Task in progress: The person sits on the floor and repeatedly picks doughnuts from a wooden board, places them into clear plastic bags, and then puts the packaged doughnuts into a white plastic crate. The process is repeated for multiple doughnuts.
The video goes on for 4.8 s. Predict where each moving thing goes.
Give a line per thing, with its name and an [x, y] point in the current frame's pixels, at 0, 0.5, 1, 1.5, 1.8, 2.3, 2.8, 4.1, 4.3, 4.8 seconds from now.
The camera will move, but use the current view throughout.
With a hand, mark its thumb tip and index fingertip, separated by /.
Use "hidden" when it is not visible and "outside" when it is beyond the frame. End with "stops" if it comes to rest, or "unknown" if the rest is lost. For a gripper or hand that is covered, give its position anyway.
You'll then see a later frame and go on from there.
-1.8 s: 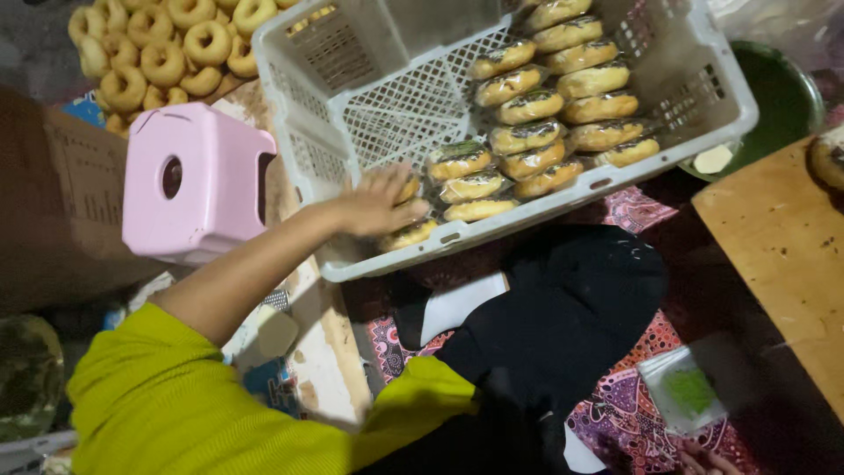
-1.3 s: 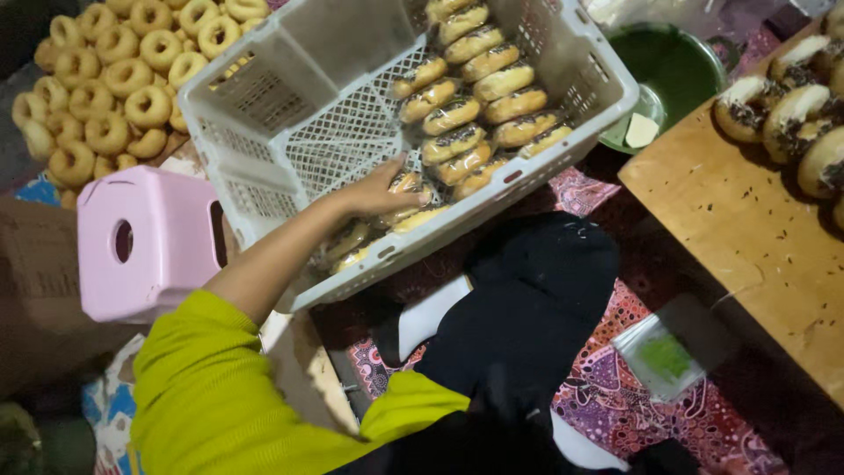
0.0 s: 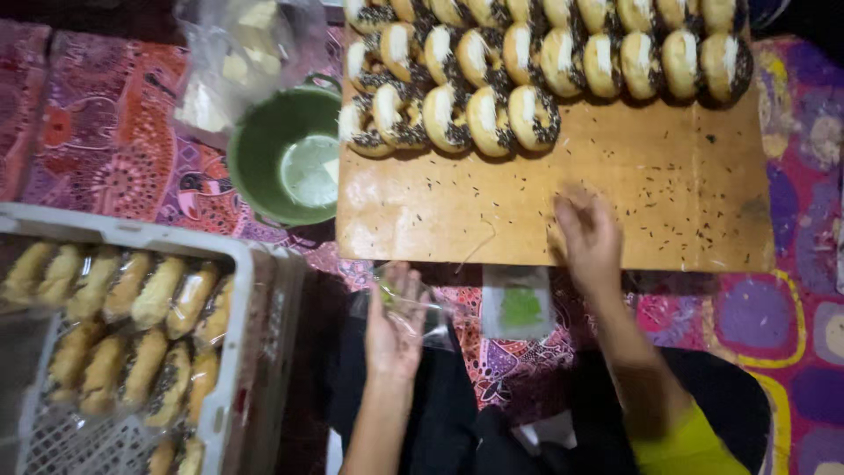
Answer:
sprinkled doughnut: [533, 117] [582, 244] [533, 385] [516, 363] outside outside outside [419, 431] [533, 357] [612, 326]
clear plastic bag with green label: [411, 310] [387, 340] [457, 322] [520, 374] outside outside outside [419, 435] [531, 359] [612, 326]
left hand: [380, 285]/[405, 272] [359, 322]/[383, 306] [426, 300]/[448, 280] [518, 356]/[505, 327] [535, 425]/[550, 411] outside outside [401, 449]/[399, 435] [474, 422]/[469, 385] [511, 352]/[499, 309]
right hand: [563, 206]/[566, 198] [598, 276]/[681, 221] [530, 396]/[635, 317] [578, 441]/[692, 420] [606, 444]/[604, 426] outside outside [458, 420]/[458, 413] [548, 366]/[550, 351] [514, 309]/[517, 303]

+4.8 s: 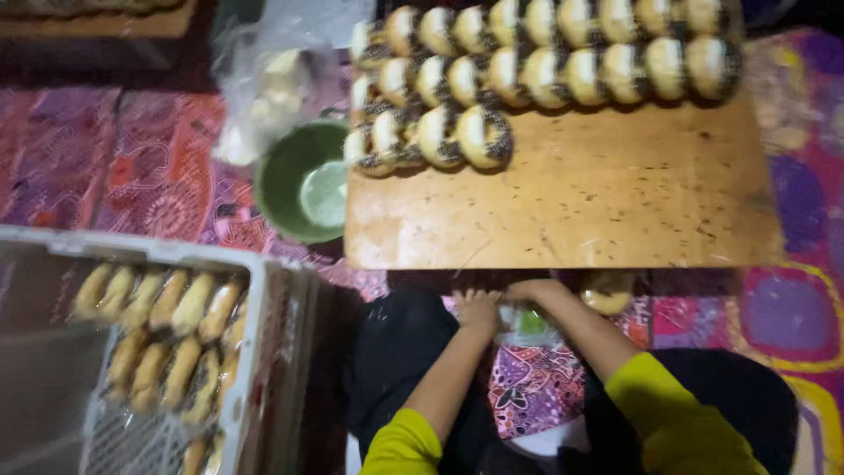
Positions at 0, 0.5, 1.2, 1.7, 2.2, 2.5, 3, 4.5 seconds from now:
sprinkled doughnut: [484, 137] [484, 137] [536, 198] [507, 321] [510, 306] [540, 379] outside [620, 299]
clear plastic bag with green label: [525, 321] [406, 316] [420, 296] [474, 307] [508, 305] [538, 361] [549, 455] [620, 299]
left hand: [511, 330]/[496, 289] [370, 299]/[391, 283] [383, 291]/[411, 271] [454, 309]/[456, 291] [497, 321]/[525, 314] [526, 372]/[528, 349] outside [516, 339]/[499, 297]
right hand: [511, 289]/[514, 283] [473, 236]/[493, 202] [512, 237]/[585, 170] [504, 362]/[593, 281] [545, 390]/[627, 316] [571, 381]/[559, 365] [604, 431]/[603, 401] [517, 297]/[521, 281]

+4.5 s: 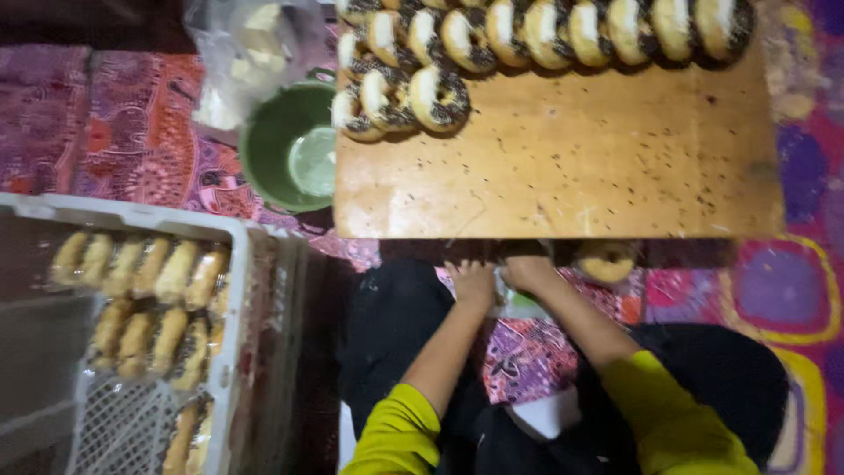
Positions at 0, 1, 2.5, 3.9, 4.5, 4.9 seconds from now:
sprinkled doughnut: [607, 261] [607, 261] [607, 261] [607, 261] [582, 272] [500, 330]
sprinkled doughnut: [439, 99] [468, 158] [548, 416] [451, 351] [583, 261] [485, 323]
clear plastic bag with green label: [607, 261] [607, 261] [607, 261] [607, 261] [582, 272] [500, 330]
clear plastic bag with green label: [520, 296] [355, 315] [547, 400] [451, 350] [583, 261] [486, 322]
left hand: [505, 306]/[489, 265] [305, 290]/[330, 271] [532, 389]/[544, 374] [418, 373]/[420, 369] [565, 263]/[561, 263] [485, 370]/[445, 294]
right hand: [508, 264]/[512, 249] [456, 179]/[491, 95] [576, 409]/[566, 383] [493, 353]/[486, 346] [604, 265]/[602, 263] [555, 352]/[547, 311]

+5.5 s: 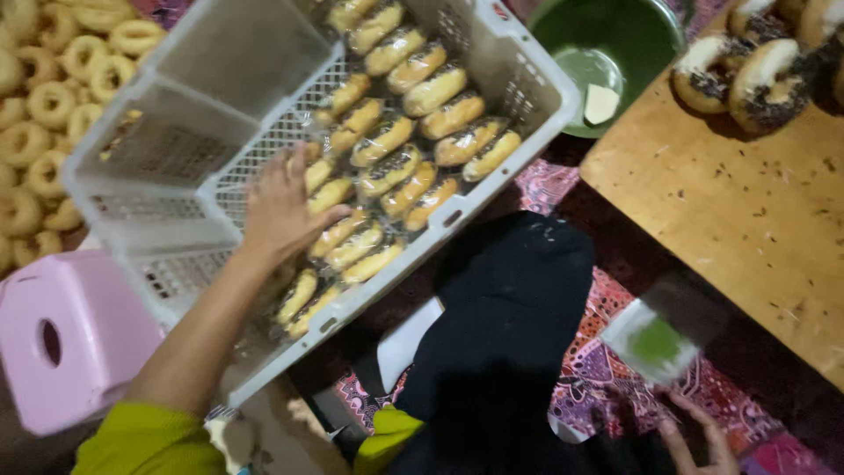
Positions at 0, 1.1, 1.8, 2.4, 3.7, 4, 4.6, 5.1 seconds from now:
sprinkled doughnut: [328, 197] [343, 209] stops
sprinkled doughnut: [770, 86] [770, 86] [797, 91] [798, 209] outside [672, 466] [643, 328] [728, 372]
clear plastic bag with green label: [328, 197] [343, 209] stops
clear plastic bag with green label: hidden [703, 326] [613, 218] [653, 196] outside outside [653, 337] [728, 371]
left hand: [339, 209]/[291, 139] [673, 322]/[688, 266] [576, 182]/[603, 188] [603, 164]/[643, 159] outside outside [579, 341]/[579, 336] [634, 372]/[648, 328]
right hand: [670, 423]/[677, 399] [684, 349]/[674, 334] [753, 99]/outside [779, 227]/outside outside outside [663, 372]/[659, 364] [735, 393]/[738, 382]

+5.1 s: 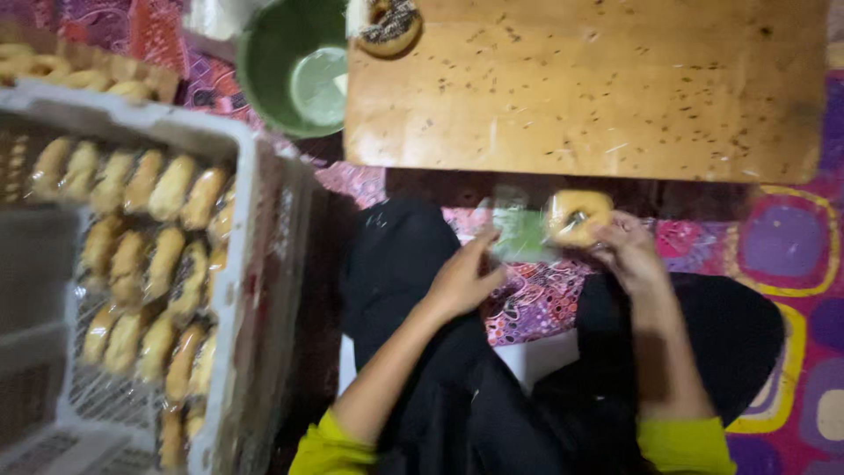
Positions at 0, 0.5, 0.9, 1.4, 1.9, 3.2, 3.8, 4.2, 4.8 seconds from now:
sprinkled doughnut: [578, 219] [634, 215] stops
sprinkled doughnut: [385, 22] [385, 22] [385, 22] [385, 22] [385, 22] [519, 196] [575, 342] [579, 439] [450, 258]
clear plastic bag with green label: [575, 219] [634, 215] stops
clear plastic bag with green label: hidden [536, 234] [537, 218] [500, 236] [357, 181] [498, 199] [589, 361] [594, 456] [450, 265]
left hand: [503, 275]/[492, 233] [519, 231]/[518, 198] [535, 211]/[494, 184] [496, 209]/[514, 209] [353, 171]/[368, 153] [500, 183]/[496, 167] [558, 287]/[579, 285] [597, 408]/[606, 399] [417, 299]/[415, 294]
right hand: [595, 231]/[595, 219] [525, 206]/[532, 192] [543, 220]/[542, 216] [499, 259]/[501, 233] [404, 102]/[406, 91] [526, 231]/[641, 125] [625, 313]/[610, 277] [648, 343]/[649, 268] [492, 282]/[491, 269]

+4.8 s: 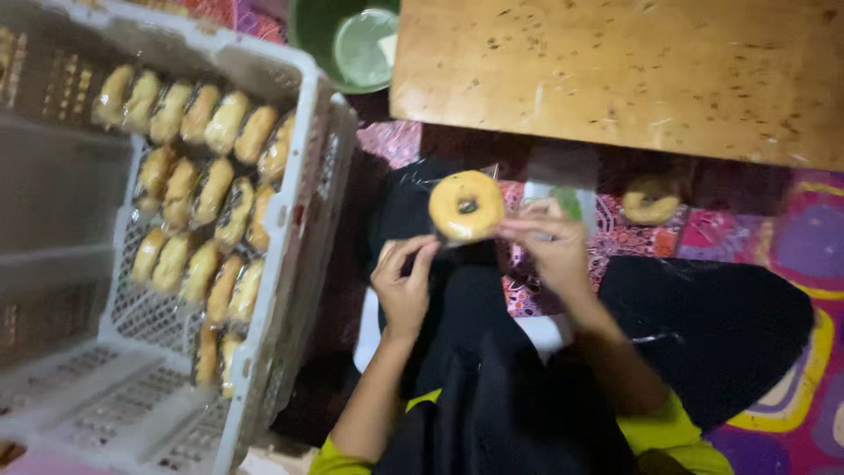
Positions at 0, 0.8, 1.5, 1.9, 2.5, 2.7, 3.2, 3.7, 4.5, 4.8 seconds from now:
sprinkled doughnut: [467, 206] [653, 185] [659, 176] stops
sprinkled doughnut: outside outside outside outside [792, 65] [782, 70] [595, 196] [580, 211] [545, 275] [532, 298]
clear plastic bag with green label: [467, 208] [654, 184] [659, 176] stops
clear plastic bag with green label: hidden hidden [535, 199] [467, 165] [467, 172] [527, 154] [558, 179] [577, 214] [544, 279] [532, 303]
left hand: [431, 249]/[429, 245] [540, 206]/[506, 175] [523, 209]/[510, 163] [445, 137]/[468, 127] [446, 145]/[475, 139] [491, 127]/[522, 117] [536, 164]/[554, 141] [565, 206]/[528, 176] [608, 381]/[621, 373] [491, 253]/[507, 253]
right hand: [508, 238]/[508, 225] [673, 181]/[694, 177] [525, 196]/[532, 185] outside [779, 111]/outside [736, 94]/outside [586, 233]/[746, 157] [627, 239]/[652, 205] [591, 366]/[575, 333] [576, 232]/[551, 230]

